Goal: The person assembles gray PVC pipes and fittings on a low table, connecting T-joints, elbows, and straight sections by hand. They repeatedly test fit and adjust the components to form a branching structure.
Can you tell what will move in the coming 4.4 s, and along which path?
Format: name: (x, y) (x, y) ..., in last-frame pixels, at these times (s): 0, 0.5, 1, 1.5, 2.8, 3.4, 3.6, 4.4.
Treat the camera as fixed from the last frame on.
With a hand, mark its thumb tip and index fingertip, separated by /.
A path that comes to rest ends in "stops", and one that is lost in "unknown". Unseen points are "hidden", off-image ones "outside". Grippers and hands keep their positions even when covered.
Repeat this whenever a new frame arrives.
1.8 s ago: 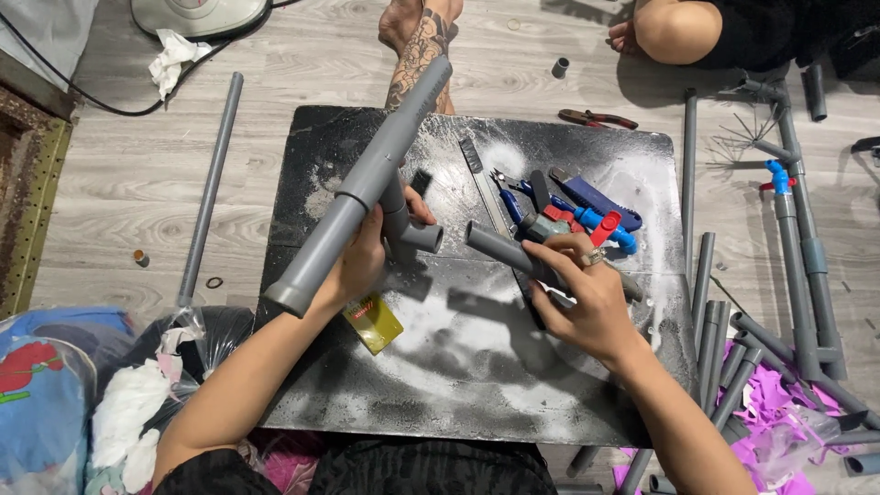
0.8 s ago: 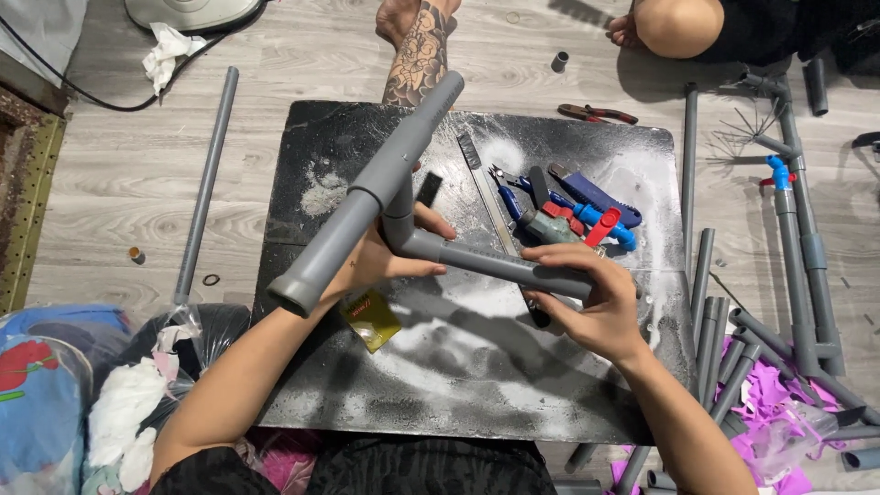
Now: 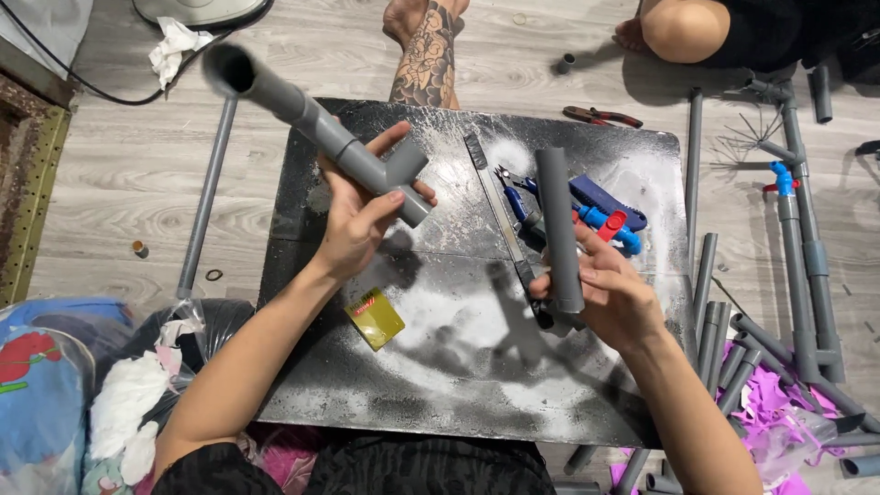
gray PVC T-joint assembly: (330, 138) (346, 142) (354, 167) (354, 176) (314, 241) (279, 87) (291, 43) (358, 57)
short straight gray PVC pipe: (560, 231) (567, 241) (500, 280) (501, 281) (495, 309) (489, 202) (480, 208) (388, 296)
gray PVC threaded coupling: (536, 222) (536, 222) (536, 222) (536, 222) hidden hidden hidden (565, 246)
left hand: (402, 194)/(338, 122) (414, 200)/(355, 128) (429, 229)/(377, 151) (432, 232)/(380, 158) (397, 243)/(395, 272) (373, 109)/(373, 117) (396, 98)/(412, 101) (384, 93)/(414, 92)
right hand: (586, 272)/(561, 232) (577, 281)/(552, 235) (507, 301)/(500, 276) (503, 298)/(504, 270) (499, 316)/(501, 288) (492, 203)/(497, 208) (450, 218)/(471, 216) (553, 271)/(561, 236)

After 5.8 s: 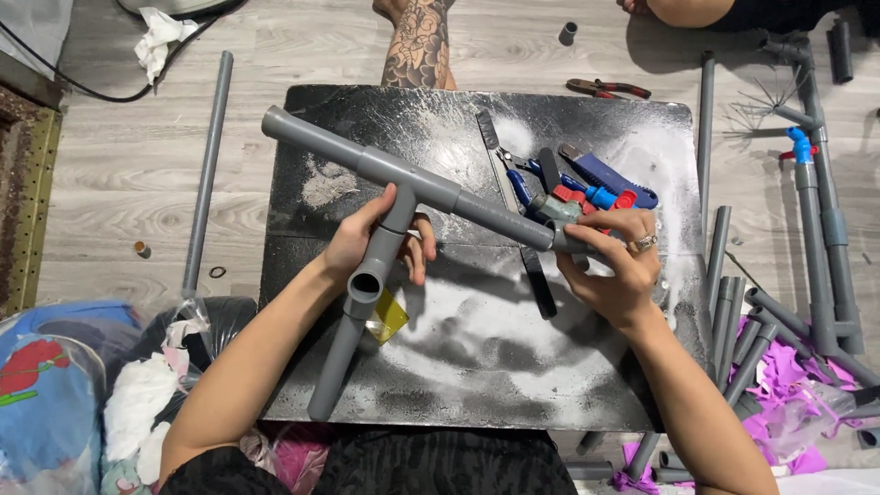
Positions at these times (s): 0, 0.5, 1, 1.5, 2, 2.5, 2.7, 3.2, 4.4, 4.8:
gray PVC T-joint assembly: (403, 193) (402, 195) (400, 214) (399, 233) (404, 234) (412, 247) (416, 249) (420, 250) (354, 191) (360, 195)
short straight gray PVC pipe: (337, 368) (342, 369) (350, 395) (364, 414) (365, 419) (370, 425) (363, 429) (368, 424) (350, 385) (346, 389)
gray PVC threaded coupling: (572, 242) (567, 244) (556, 255) (554, 262) (561, 269) (556, 267) (559, 274) (556, 284) (512, 197) (516, 206)
blue plastic tap with red handle: (610, 201) (610, 201) (610, 201) (610, 201) (610, 201) (610, 201) (610, 201) (610, 201) (610, 202) (585, 220)
left hand: (386, 176)/(429, 237) (383, 178)/(427, 236) (425, 214)/(437, 194) (424, 242)/(452, 215) (430, 246)/(455, 224) (453, 260)/(479, 238) (456, 267)/(485, 245) (453, 268)/(480, 252) (363, 172)/(396, 161) (365, 172)/(402, 168)
right hand: (555, 237)/(564, 229) (550, 245)/(563, 227) (548, 255)/(550, 245) (541, 258)/(537, 240) (532, 273)/(536, 243) (543, 254)/(552, 256) (536, 245)/(557, 268) (539, 285)/(545, 273) (617, 215)/(628, 190) (594, 223)/(599, 211)

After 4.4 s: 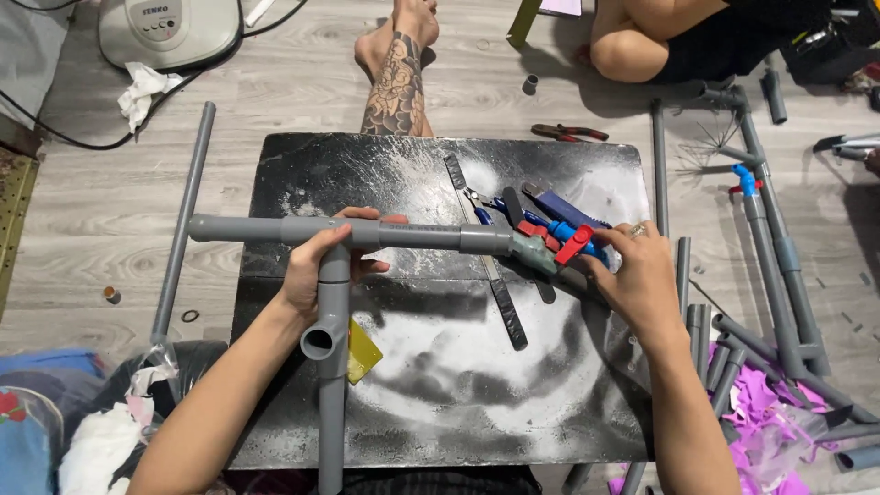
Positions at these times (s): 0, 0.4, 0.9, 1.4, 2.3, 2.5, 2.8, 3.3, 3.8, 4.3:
gray PVC T-joint assembly: (335, 239) (341, 243) (343, 245) (344, 246) (338, 243) (338, 244) (338, 243) (341, 248) (343, 253) (348, 253)
gray PVC threaded coupling: (485, 241) (490, 248) (491, 253) (492, 256) (490, 252) (488, 251) (488, 253) (492, 253) (500, 266) (500, 264)
blue plastic tap with red handle: (577, 242) (553, 261) (553, 266) (553, 267) (553, 261) (547, 259) (557, 266) (559, 260) (566, 276) (567, 274)
left hand: (344, 222)/(376, 210) (346, 221)/(382, 216) (349, 223)/(386, 218) (352, 224)/(387, 221) (349, 223)/(383, 219) (347, 223)/(384, 218) (347, 223)/(382, 219) (347, 223)/(384, 220) (352, 225)/(394, 225) (345, 220)/(394, 224)
right hand: (585, 253)/(594, 230) (563, 262)/(566, 252) (561, 268)/(561, 255) (570, 267)/(561, 267) (562, 268)/(602, 236) (553, 264)/(567, 265) (596, 282)/(577, 272) (567, 270)/(567, 249) (573, 272)/(574, 294) (570, 273)/(584, 269)

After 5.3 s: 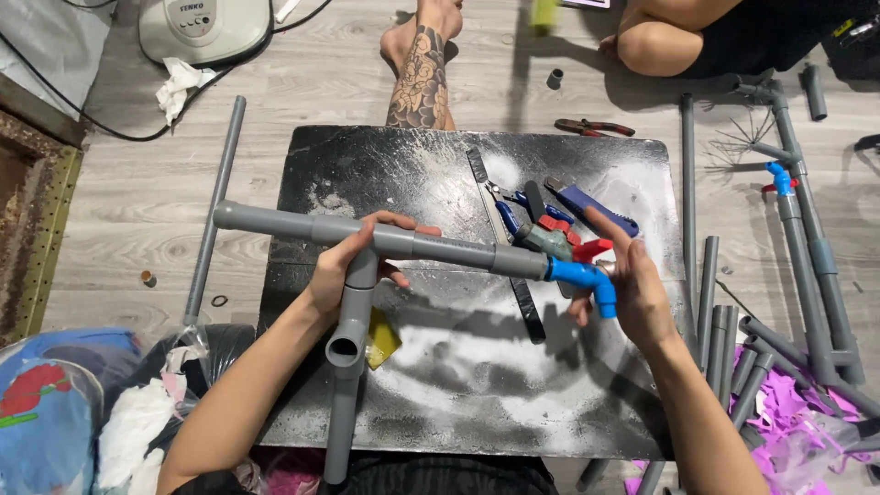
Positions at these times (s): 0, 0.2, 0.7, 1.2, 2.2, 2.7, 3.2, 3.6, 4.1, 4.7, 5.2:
gray PVC T-joint assembly: (362, 247) (361, 242) (365, 241) (357, 235) (362, 232) (360, 240) (350, 234) (351, 239) (361, 241) stops
short straight gray PVC pipe: (340, 432) (336, 429) (330, 421) (335, 424) (332, 421) (333, 421) (319, 427) (324, 428) (336, 434) (335, 434) (320, 431)
gray PVC threaded coupling: (520, 261) (515, 256) (516, 265) (510, 248) stops
blue plastic tap with red handle: (583, 275) (582, 271) (583, 279) (578, 258) (569, 259) (571, 263) (566, 261) (575, 264) (564, 249) (573, 249) (567, 260)
left hand: (368, 216)/(415, 221) (360, 206)/(408, 217) (360, 206)/(409, 221) (347, 196)/(404, 208) (356, 195)/(407, 208) (366, 222)/(406, 212) (355, 208)/(401, 205) (363, 236)/(403, 213) (379, 234)/(417, 215) (375, 222)/(411, 213) (366, 209)/(406, 207)
right hand: (639, 244)/(594, 205) (615, 254)/(624, 204) (583, 286)/(587, 282) (597, 251)/(608, 241) (604, 269)/(583, 259) (605, 242)/(587, 278) (583, 259)/(589, 243) (590, 273)/(584, 251) (584, 246)/(566, 222) (578, 259)/(599, 224) (580, 274)/(575, 255)

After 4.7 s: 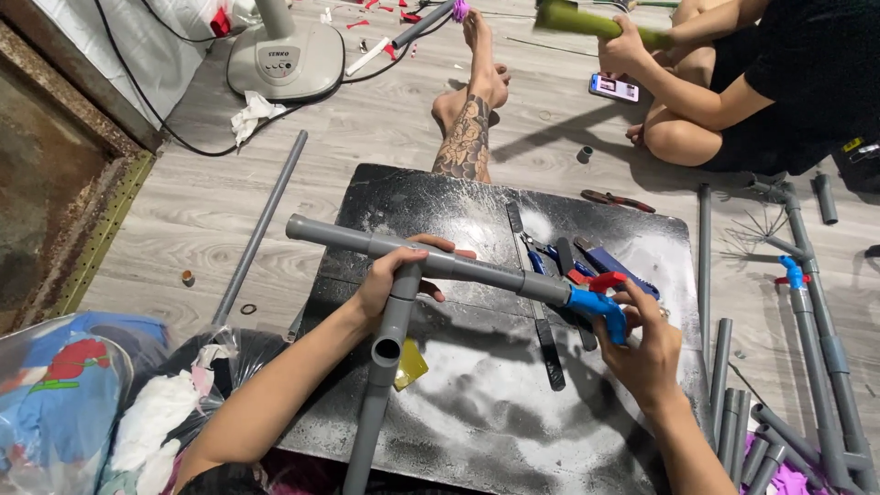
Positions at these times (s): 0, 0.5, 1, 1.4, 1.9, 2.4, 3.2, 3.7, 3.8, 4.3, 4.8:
gray PVC T-joint assembly: (408, 265) (408, 262) (411, 268) (411, 274) (406, 260) (420, 283) (415, 286) (440, 280) (439, 288) (438, 296) (423, 203)
short straight gray PVC pipe: (364, 444) (348, 440) (357, 444) (362, 447) (375, 437) (392, 465) (367, 459) (436, 463) (439, 465) (416, 464) (446, 296)
gray PVC threaded coupling: (545, 289) (541, 293) (547, 299) (550, 306) (544, 279) (561, 293) (561, 310) (579, 274) (578, 282) (592, 295) (656, 191)
blue plastic tap with red handle: (597, 302) (592, 311) (603, 316) (604, 322) (600, 289) (626, 298) (617, 303) (655, 270) (664, 276) (673, 289) (821, 191)
left hand: (428, 251)/(458, 248) (419, 240)/(452, 243) (424, 253)/(457, 249) (427, 267)/(461, 256) (423, 238)/(447, 245) (438, 269)/(460, 263) (443, 292)/(466, 284) (454, 265)/(467, 260) (466, 270)/(467, 269) (490, 305)/(489, 274) (460, 189)/(491, 168)
right hand: (600, 313)/(623, 282) (603, 325)/(600, 306) (618, 322)/(599, 308) (611, 323)/(600, 306) (606, 314)/(644, 292) (553, 281)/(563, 266) (554, 329)/(555, 321) (585, 264)/(576, 259) (560, 248)/(581, 272) (578, 313)/(579, 299) (627, 145)/(668, 179)

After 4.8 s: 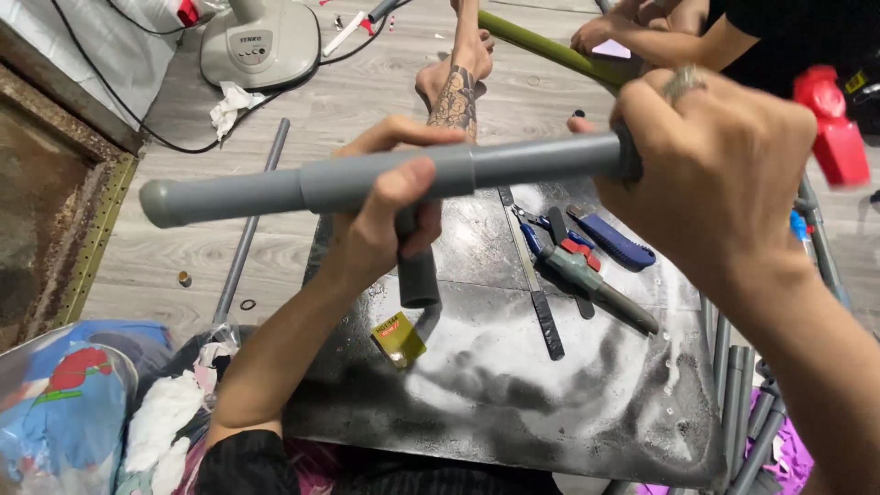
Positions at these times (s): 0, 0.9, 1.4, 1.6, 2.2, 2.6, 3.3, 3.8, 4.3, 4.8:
gray PVC T-joint assembly: (392, 184) (410, 185) (419, 174) (420, 167) (329, 63) (343, 73) (384, 115) (329, 96) (338, 127) (350, 132)
short straight gray PVC pipe: (418, 279) (415, 268) (418, 262) (421, 258) (389, 241) (387, 205) (393, 212) (392, 216) (407, 240) (417, 243)
gray PVC threaded coupling: (638, 153) (618, 167) (619, 148) (623, 142) hidden hidden (135, 131) hidden hidden hidden
blue plastic tap with red handle: (811, 138) (758, 158) (744, 134) (748, 127) hidden hidden (76, 138) hidden hidden hidden
gray-green ball valve with red handle and pipe stub: (583, 274) (583, 274) (583, 274) (583, 274) (583, 274) (576, 267) (582, 244) (588, 246) (568, 260) (521, 283)
left hand: (422, 166)/(456, 140) (447, 179)/(471, 155) (454, 167)/(478, 139) (458, 162)/(481, 135) (329, 89)/(338, 48) (350, 76)/(290, 30) (409, 147)/(388, 116) (339, 122)/(277, 67) (369, 146)/(330, 81) (370, 154)/(351, 77)
right hand: (606, 105)/(650, 139) (603, 117)/(630, 168) (608, 100)/(621, 140) (608, 98)/(624, 135) (580, 233)/(584, 217) (563, 282)/(572, 250) (572, 254)/(587, 228) (583, 253)/(592, 227) (565, 296)/(577, 237) (548, 300)/(542, 267)

